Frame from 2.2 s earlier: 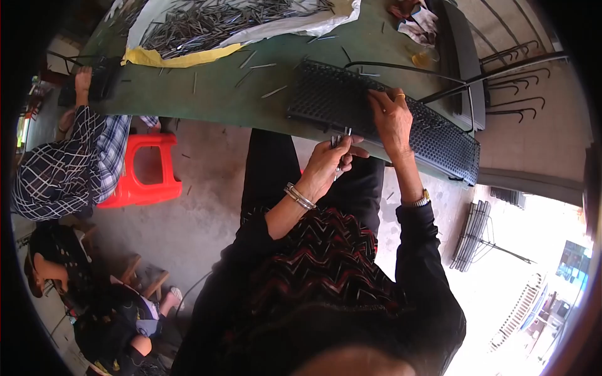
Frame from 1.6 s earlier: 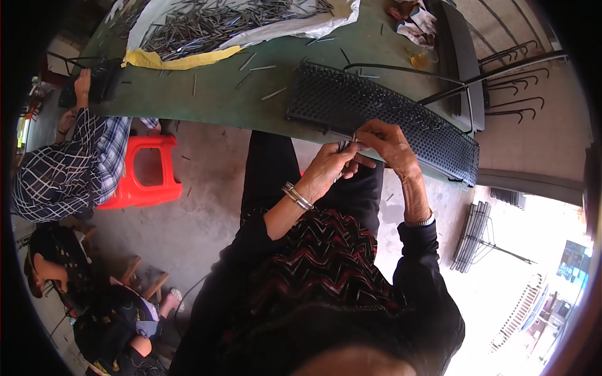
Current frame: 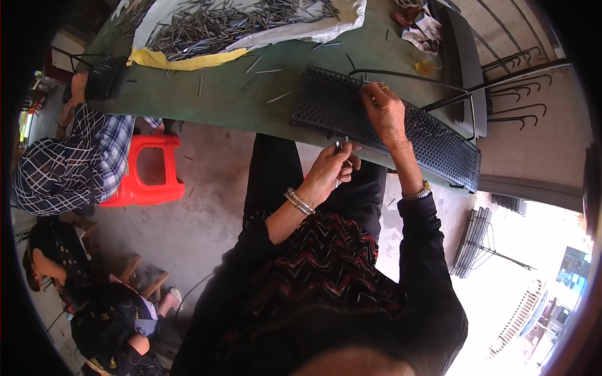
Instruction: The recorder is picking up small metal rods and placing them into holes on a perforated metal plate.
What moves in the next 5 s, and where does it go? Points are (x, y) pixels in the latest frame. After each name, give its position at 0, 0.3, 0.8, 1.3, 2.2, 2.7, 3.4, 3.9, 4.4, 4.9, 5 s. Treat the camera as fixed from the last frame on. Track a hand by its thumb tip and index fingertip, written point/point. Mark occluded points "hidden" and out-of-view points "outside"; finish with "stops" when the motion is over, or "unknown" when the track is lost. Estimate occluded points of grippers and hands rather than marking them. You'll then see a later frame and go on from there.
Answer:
small bunch of thin metal rods: (339, 149) (338, 146) (344, 150) (343, 148) (353, 149) hidden hidden hidden hidden hidden hidden
left hand: (349, 142)/(359, 153) (348, 140)/(359, 149) (356, 147)/(366, 153) (350, 144)/(359, 154) (363, 148)/(373, 155) (356, 148)/(364, 152) (349, 157)/(357, 162) (350, 157)/(356, 163) (351, 159)/(357, 163) (345, 136)/(354, 140) (342, 114)/(350, 118)
right hand: (367, 92)/(367, 88) (366, 93)/(368, 88) (360, 138)/(358, 135) (379, 101)/(382, 97) (365, 143)/(362, 141) (383, 120)/(380, 117) (375, 100)/(376, 98) (379, 98)/(380, 97) (371, 103)/(372, 99) (375, 124)/(373, 113) (376, 133)/(375, 123)

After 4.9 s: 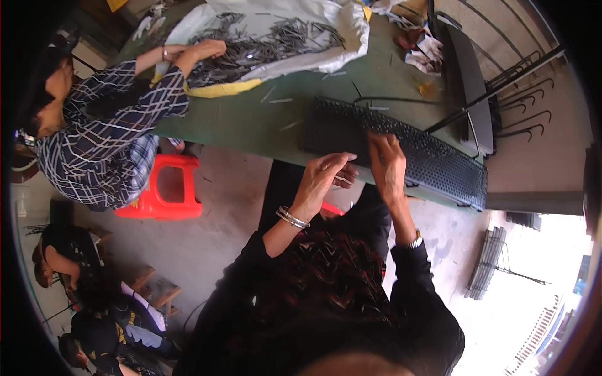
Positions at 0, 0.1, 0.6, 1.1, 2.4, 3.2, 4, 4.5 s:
large bundle of thin metal rods: hidden hidden hidden hidden (307, 51) (304, 55) (302, 60) (261, 19)
left hand: (347, 154)/(356, 158) (344, 133)/(352, 137) (283, 61)/(266, 50) (287, 64)/(277, 36) (302, 53)/(299, 36) (306, 68)/(291, 47) (301, 68)/(289, 59) (273, 11)/(269, 30)
right hand: (376, 143)/(374, 133) (378, 152)/(376, 142) (366, 158)/(364, 149) (364, 165)/(363, 152) (371, 169)/(368, 157) (369, 172)/(365, 158) (366, 171)/(361, 158) (336, 84)/(332, 78)

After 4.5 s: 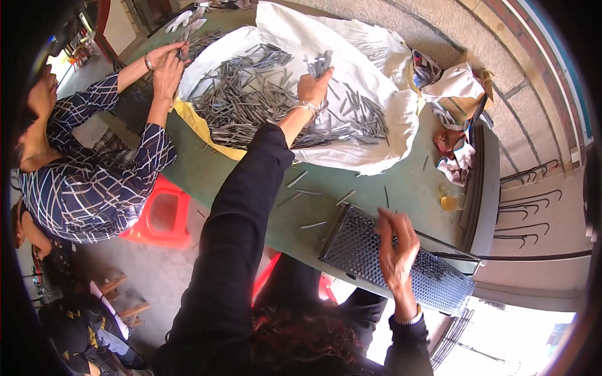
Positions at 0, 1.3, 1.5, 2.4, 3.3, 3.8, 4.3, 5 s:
large bundle of thin metal rods: (319, 73) (304, 119) (326, 134) (318, 159) (310, 156) (302, 154) (321, 187) (319, 196)
left hand: (335, 70)/(323, 89) (320, 123)/(317, 131) (329, 146)/(325, 147) (333, 164)/(329, 170) (319, 140)/(319, 145) (316, 161)/(312, 168) (330, 191)/(323, 176) (331, 198)/(325, 184)
right hand: (386, 218)/(385, 210) (318, 147)/(325, 132) (311, 143)/(336, 125) (373, 123)/(358, 124) (334, 149)/(336, 150) (325, 186)/(334, 175) (313, 174)/(319, 168) (328, 180)/(317, 180)

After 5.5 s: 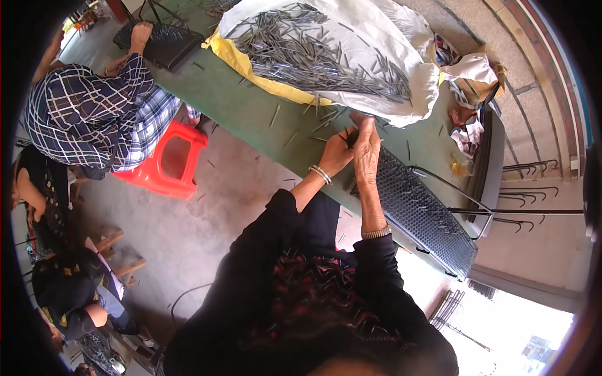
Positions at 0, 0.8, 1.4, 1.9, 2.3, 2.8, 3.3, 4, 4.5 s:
large bundle of thin metal rods: (351, 139) (347, 136) (354, 143) (352, 150) (350, 148) (348, 144) (371, 182) (374, 203) (372, 212)
left hand: (362, 145)/(358, 134) (354, 117)/(362, 124) (365, 148)/(358, 133) (363, 154)/(358, 140) (366, 155)/(361, 138) (356, 130)/(356, 132) (387, 184)/(387, 182) (388, 212)/(389, 211) (388, 219)/(388, 220)
right hand: (360, 119)/(352, 116) (359, 129)/(361, 122) (367, 124)/(357, 123) (365, 132)/(355, 132) (355, 137)/(355, 131) (409, 140)/(393, 130) (391, 178)/(386, 178) (393, 201)/(390, 200) (393, 211)/(391, 208)

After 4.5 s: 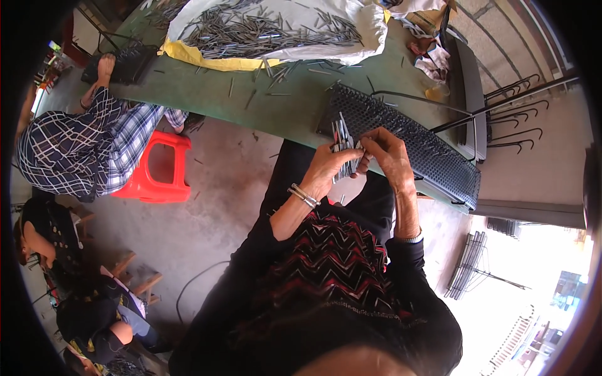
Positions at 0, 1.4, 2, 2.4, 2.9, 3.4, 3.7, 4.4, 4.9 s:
large bundle of thin metal rods: (343, 148) (330, 143) (330, 139) (330, 137) (338, 145) (340, 147) (342, 147) stops
left hand: (361, 150)/(363, 152) (342, 137)/(345, 137) (343, 134)/(346, 137) (343, 133)/(346, 135) (354, 146)/(352, 150) (356, 147)/(353, 152) (358, 146)/(355, 152) (360, 148)/(362, 145) (361, 146)/(364, 147)
right hand: (365, 141)/(364, 140) (372, 98)/(372, 99) (350, 93)/(351, 91) (344, 92)/(345, 87) (346, 113)/(344, 111) (363, 90)/(367, 90) (353, 96)/(356, 94) (356, 125)/(354, 124) (371, 94)/(372, 92)

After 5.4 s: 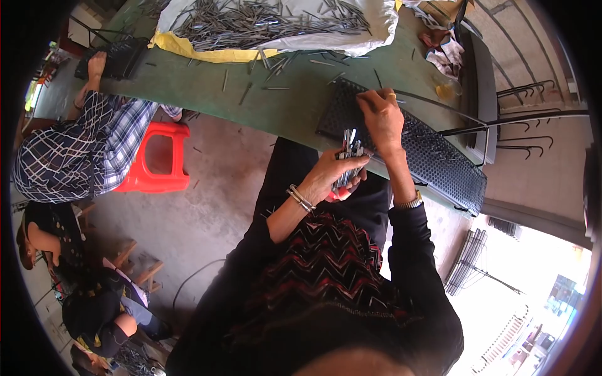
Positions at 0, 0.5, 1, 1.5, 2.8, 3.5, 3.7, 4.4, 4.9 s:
large bundle of thin metal rods: (350, 157) (349, 151) (353, 156) (355, 158) (348, 158) (357, 158) (357, 156) (361, 156) (366, 150)
left hand: (365, 158)/(368, 159) (365, 153)/(367, 152) (368, 156)/(373, 154) (370, 162)/(369, 165) (363, 159)/(365, 162) (372, 160)/(373, 162) (372, 158)/(372, 161) (376, 162)/(369, 168) (383, 155)/(375, 158)
right hand: (362, 101)/(364, 95) (364, 126)/(363, 125) (373, 98)/(376, 95) (365, 135)/(363, 134) (361, 110)/(369, 111) (388, 102)/(391, 98) (384, 101)/(386, 98) (370, 136)/(371, 136) (382, 124)/(382, 125)

